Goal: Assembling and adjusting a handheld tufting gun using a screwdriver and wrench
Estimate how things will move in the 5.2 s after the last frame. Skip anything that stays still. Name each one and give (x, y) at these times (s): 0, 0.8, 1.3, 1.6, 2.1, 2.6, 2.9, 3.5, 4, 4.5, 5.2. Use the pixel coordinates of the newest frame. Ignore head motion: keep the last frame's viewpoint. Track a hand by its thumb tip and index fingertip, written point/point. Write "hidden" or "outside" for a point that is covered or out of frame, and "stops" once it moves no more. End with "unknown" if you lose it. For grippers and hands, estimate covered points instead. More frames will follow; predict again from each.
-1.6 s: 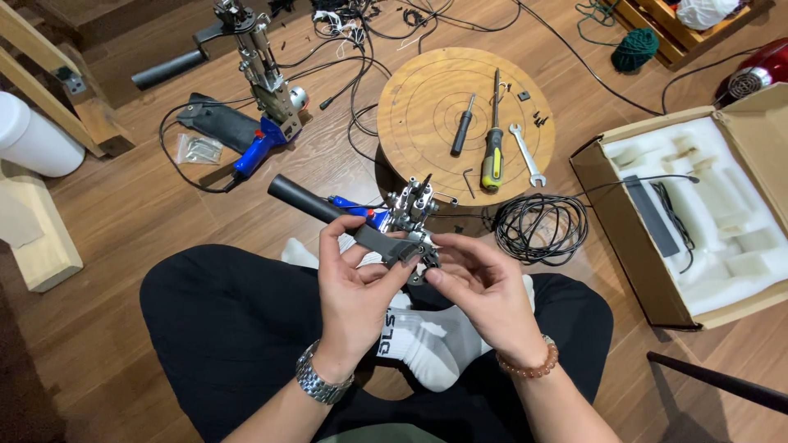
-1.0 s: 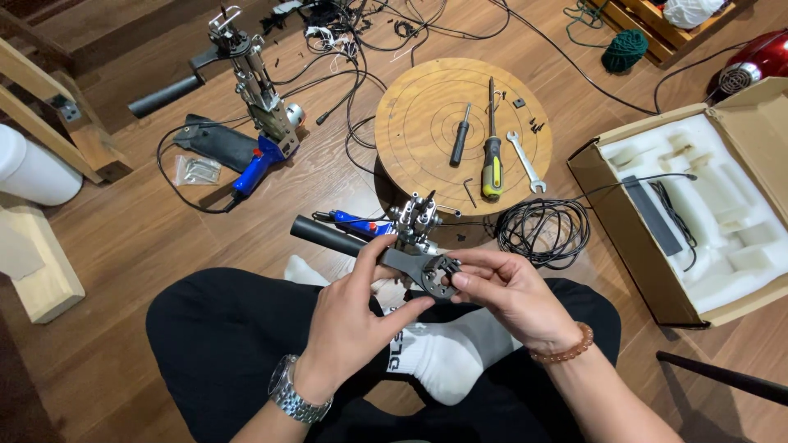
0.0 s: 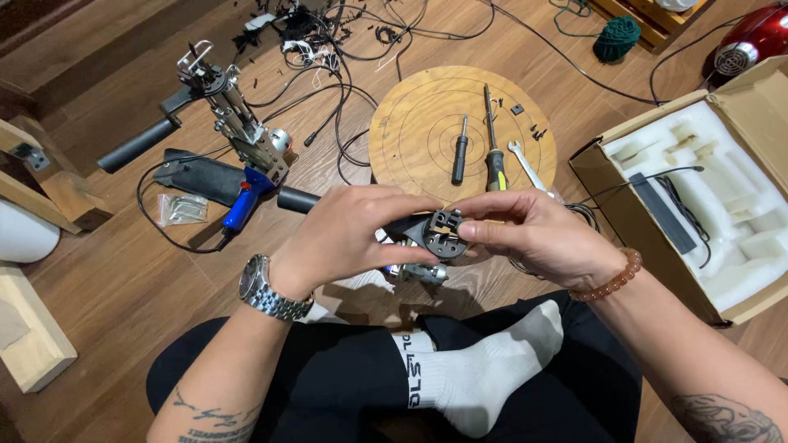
black side handle with round mounting plate: (384, 224) (379, 231) (378, 234) (376, 233) (380, 234) (379, 236) (374, 242) (370, 246) (372, 242) (380, 231) (381, 230)
partly disassembled tufting gun with blue grip: (416, 265) (416, 265) (414, 263) (412, 263) (417, 259) (411, 259) (408, 262) (407, 265) (410, 261) (413, 249) (411, 230)
small black needle holder: (448, 223) (436, 233) (431, 237) (429, 238) (435, 239) (432, 248) (429, 257) (429, 259) (431, 256) (438, 245) (439, 248)
left hand: (436, 263)/(441, 208) (418, 262)/(428, 221) (417, 264)/(425, 222) (413, 265)/(424, 223) (418, 264)/(429, 222) (411, 269)/(425, 227) (406, 277)/(422, 232) (405, 275)/(416, 237) (408, 270)/(418, 231) (417, 250)/(422, 218) (417, 245)/(424, 215)
right hand: (464, 233)/(447, 215) (457, 234)/(444, 220) (442, 273)/(439, 228) (439, 272)/(436, 228) (445, 273)/(445, 232) (443, 280)/(442, 245) (438, 288)/(442, 248) (428, 291)/(434, 247) (433, 282)/(437, 243) (441, 268)/(444, 232) (438, 270)/(444, 230)

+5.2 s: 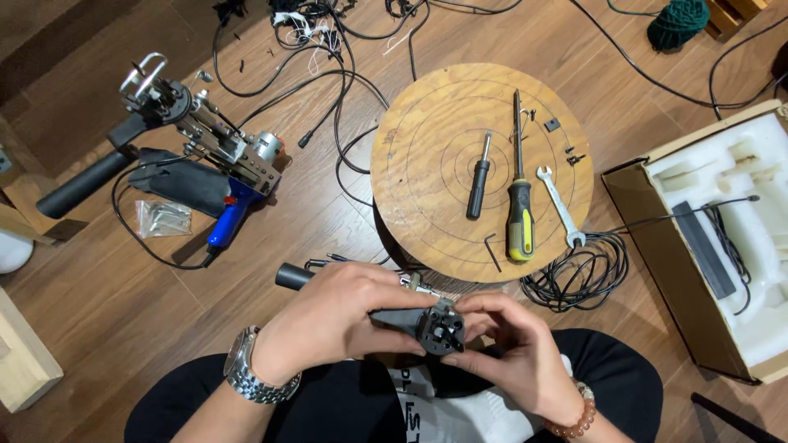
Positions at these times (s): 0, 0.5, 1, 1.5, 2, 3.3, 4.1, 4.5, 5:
partly disassembled tufting gun with blue grip: (419, 293) (415, 287) (417, 289) (418, 294) (417, 295) (418, 319) (420, 324) (420, 329) (418, 332)
small black needle holder: (451, 335) (448, 335) (450, 335) (449, 337) (449, 334) (451, 334) (451, 336) (451, 340) (503, 290)
left hand: (426, 353)/(435, 307) (420, 350)/(432, 303) (426, 352)/(443, 313) (423, 356)/(443, 315) (426, 355)/(438, 315) (431, 367)/(446, 310) (436, 373)/(449, 314) (434, 371)/(447, 312) (436, 377)/(447, 313)
right hand: (448, 364)/(458, 313) (444, 359)/(450, 311) (444, 364)/(450, 313) (446, 366)/(453, 314) (446, 365)/(454, 309) (450, 364)/(458, 316) (448, 370)/(456, 312) (461, 345)/(457, 327) (513, 312)/(516, 299)

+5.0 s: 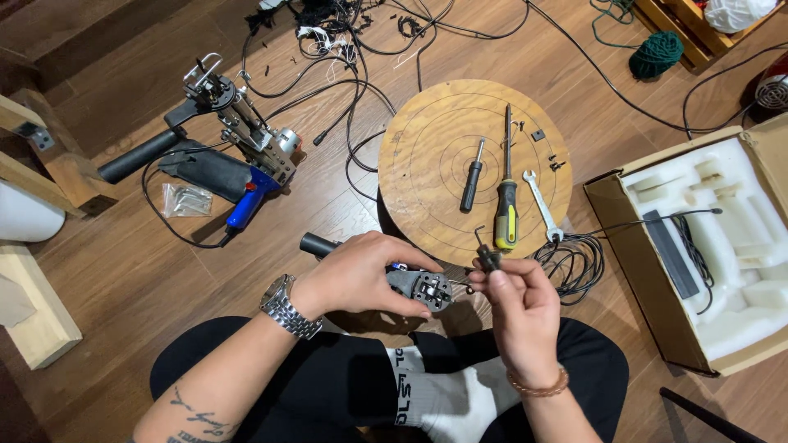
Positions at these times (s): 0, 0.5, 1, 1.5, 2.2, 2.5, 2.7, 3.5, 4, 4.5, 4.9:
small black needle holder: (488, 258) (487, 302) (486, 304) (487, 302) (492, 306) (484, 294) (475, 285) (444, 292) stops
right hand: (495, 277)/(498, 267) (453, 296)/(443, 280) (450, 292)/(445, 280) (452, 293)/(443, 282) (457, 297)/(454, 282) (483, 304)/(468, 283) (470, 301)/(473, 268) (450, 301)/(440, 272) (453, 299)/(440, 274) (450, 298)/(442, 277) (449, 303)/(451, 275)

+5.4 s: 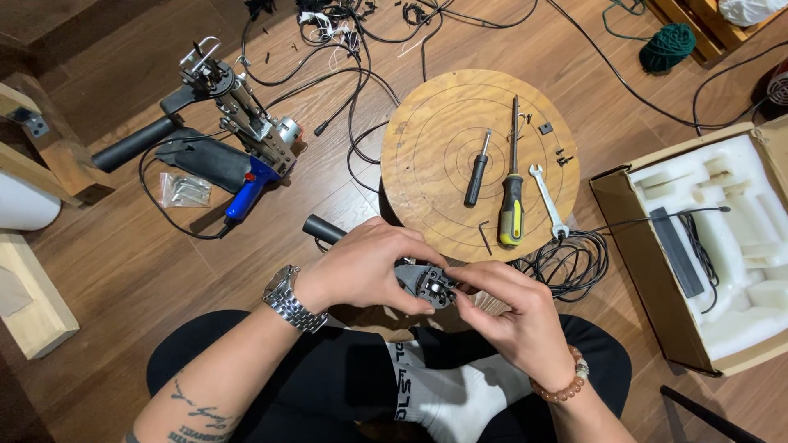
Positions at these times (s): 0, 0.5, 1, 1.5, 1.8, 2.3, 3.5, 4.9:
partly disassembled tufting gun with blue grip: (422, 282) (422, 276) (424, 276) (425, 277) (424, 276) (429, 285) (431, 299) (431, 299)
small black screw: hidden hidden hidden hidden hidden hidden (495, 263) (468, 285)
right hand: (455, 298)/(447, 274) (453, 294)/(447, 270) (455, 294)/(465, 262) (455, 294)/(466, 262) (455, 294)/(466, 262) (569, 185)/(576, 174) (502, 274)/(492, 259) (477, 294)/(471, 275)

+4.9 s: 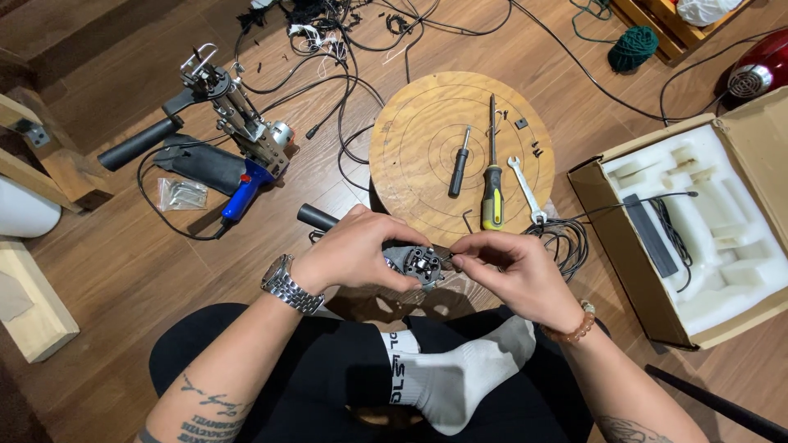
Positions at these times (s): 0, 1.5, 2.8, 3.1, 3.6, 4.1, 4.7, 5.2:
partly disassembled tufting gun with blue grip: (415, 271) (416, 275) (420, 281) (421, 288) (414, 290) stops
small L-shaped hex key: (467, 221) (467, 221) hidden (470, 221) (452, 254) (439, 259) (437, 265) (433, 263)
right hand: (456, 263)/(450, 247) (441, 268)/(435, 259) (466, 228)/(475, 232) (468, 232)/(470, 229) (458, 267)/(454, 239) (452, 268)/(445, 253) (449, 271)/(439, 264) (459, 289)/(431, 272)

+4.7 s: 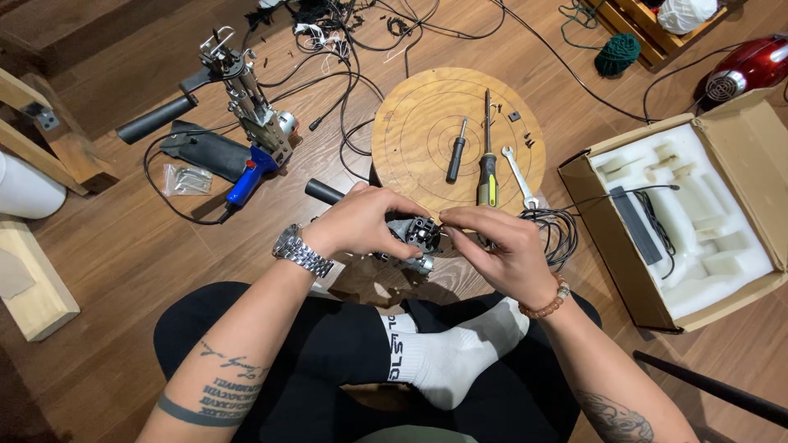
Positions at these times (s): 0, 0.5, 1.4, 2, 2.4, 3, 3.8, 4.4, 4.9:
right hand: (451, 229)/(442, 221) (460, 244)/(435, 226) (455, 232)/(437, 221) (456, 233)/(445, 227) (447, 235)/(438, 230) (455, 232)/(445, 224) (444, 235)/(441, 229) (457, 231)/(444, 222) (463, 245)/(444, 236)

